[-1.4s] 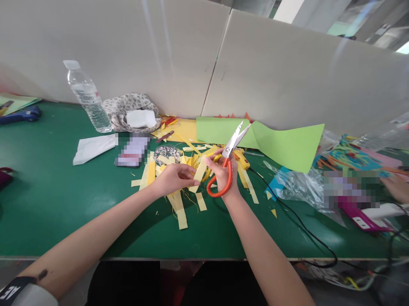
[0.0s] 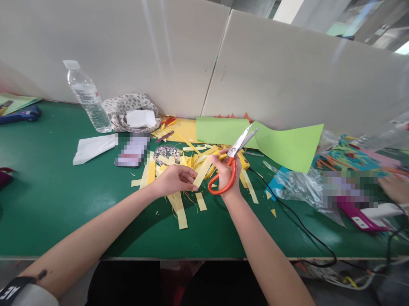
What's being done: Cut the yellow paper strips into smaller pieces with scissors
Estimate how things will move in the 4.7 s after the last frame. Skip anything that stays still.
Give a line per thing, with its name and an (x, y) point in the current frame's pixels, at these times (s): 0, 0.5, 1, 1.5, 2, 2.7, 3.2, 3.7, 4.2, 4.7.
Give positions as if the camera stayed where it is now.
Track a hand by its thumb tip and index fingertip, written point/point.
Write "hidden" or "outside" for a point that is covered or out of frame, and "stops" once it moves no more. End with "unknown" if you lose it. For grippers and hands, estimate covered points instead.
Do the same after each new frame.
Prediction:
scissors with red and yellow handles: (229, 159) (216, 162) (217, 163) (221, 161) (221, 160) (222, 160) (222, 160) (221, 160) (219, 161) (217, 164)
pale yellow paper strip: (202, 173) (196, 182) (199, 164) (200, 157) (201, 158) (202, 159) (201, 159) (201, 160) (199, 161) (188, 151)
left hand: (198, 190)/(197, 180) (198, 170)/(195, 171) (191, 162)/(189, 162) (200, 175)/(194, 169) (199, 177)/(188, 168) (198, 176)/(187, 168) (199, 177)/(188, 169) (200, 178)/(188, 170) (200, 180)/(189, 170) (193, 164)/(188, 164)
right hand: (211, 156)/(221, 153) (199, 163)/(206, 159) (205, 155)/(207, 158) (203, 160)/(211, 156) (203, 160)/(212, 155) (204, 161)/(213, 156) (204, 160)/(213, 155) (203, 161)/(212, 156) (201, 162)/(210, 157) (198, 164)/(205, 158)

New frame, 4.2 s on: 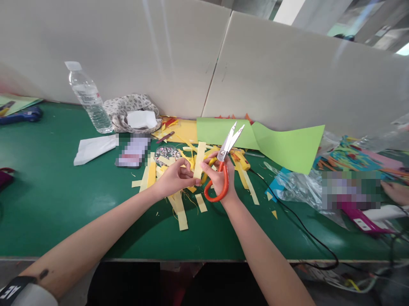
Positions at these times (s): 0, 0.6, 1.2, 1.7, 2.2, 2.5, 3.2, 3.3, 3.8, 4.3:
scissors with red and yellow handles: (220, 162) (218, 165) (199, 169) stops
pale yellow paper strip: (199, 162) (189, 152) (173, 144) (174, 145) (173, 141) (173, 140) (174, 139) (173, 140) (177, 144) (178, 145)
left hand: (201, 181)/(189, 171) (193, 165)/(188, 164) (183, 153)/(178, 155) (184, 154)/(180, 157) stops
right hand: (202, 163)/(210, 158) (198, 165)/(206, 159) (185, 175)/(194, 165) (185, 175)/(195, 168) (188, 172)/(198, 172) stops

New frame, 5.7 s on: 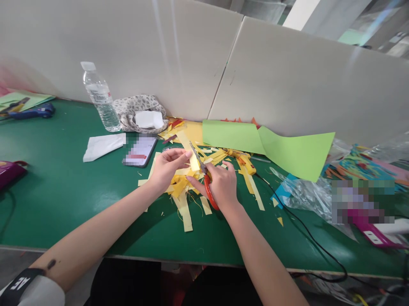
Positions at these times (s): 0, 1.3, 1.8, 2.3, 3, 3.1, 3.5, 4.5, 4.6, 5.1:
scissors with red and yellow handles: (205, 171) (205, 172) (216, 166) (218, 167) (206, 170) stops
pale yellow paper strip: (189, 150) (194, 157) (191, 153) (197, 161) (193, 162) (193, 162) (194, 164) stops
left hand: (192, 153)/(190, 155) (195, 160)/(194, 162) (195, 159)/(192, 160) (199, 165)/(197, 165) (192, 155)/(190, 156) (192, 156)/(190, 157) (195, 157)/(192, 159) (197, 161)/(195, 163) stops
right hand: (195, 174)/(203, 172) (197, 174)/(203, 174) (203, 168)/(208, 167) (205, 169)/(208, 167) (194, 173)/(202, 165) stops

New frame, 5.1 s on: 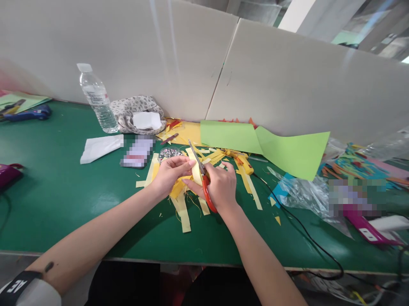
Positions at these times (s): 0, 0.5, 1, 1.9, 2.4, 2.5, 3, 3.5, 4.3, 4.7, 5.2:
scissors with red and yellow handles: (203, 173) (209, 171) (213, 168) (204, 171) (202, 172) (203, 172) (202, 172) (203, 172) (206, 170) (207, 170) (203, 171)
pale yellow paper strip: (194, 167) (194, 166) (191, 163) (188, 156) (190, 159) (190, 159) (189, 158) (191, 160) (191, 158) (194, 154) (187, 149)
right hand: (193, 175)/(202, 174) (198, 172)/(204, 171) (199, 174)/(203, 169) (190, 174)/(200, 165) (190, 175)/(200, 173) (191, 175)/(200, 174) (187, 179)/(199, 170) (192, 175)/(201, 173) (196, 171)/(200, 171) (199, 171)/(200, 171) (189, 175)/(200, 166)

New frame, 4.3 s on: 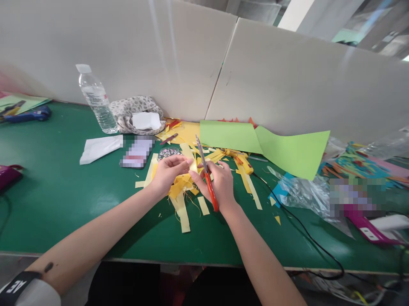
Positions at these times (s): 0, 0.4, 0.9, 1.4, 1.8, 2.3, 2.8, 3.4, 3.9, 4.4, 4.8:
pale yellow paper strip: (190, 158) (193, 154) (186, 149) stops
right hand: (196, 171)/(199, 171) (199, 171)/(199, 171) (189, 175)/(199, 166) (192, 174)/(200, 171) (195, 174)/(201, 173) (196, 172)/(203, 172) (191, 175)/(200, 167) (195, 173)/(202, 168) stops

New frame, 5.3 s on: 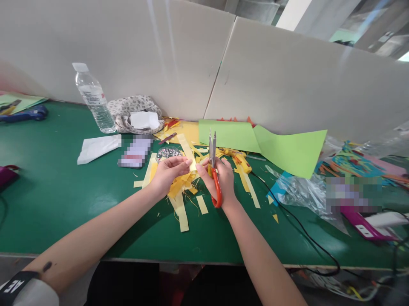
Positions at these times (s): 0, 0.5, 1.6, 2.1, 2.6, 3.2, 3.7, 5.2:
scissors with red and yellow handles: (213, 167) (208, 169) (201, 171) stops
pale yellow paper strip: (187, 151) (193, 150) (178, 151) (176, 149) (177, 149) (178, 141) (179, 141) (175, 152)
right hand: (200, 166)/(204, 167) (201, 168)/(198, 168) (188, 174)/(198, 170) (188, 174)/(198, 171) (189, 174)/(199, 171) (192, 174)/(200, 173) (190, 173)/(200, 173) (187, 176)/(197, 170)

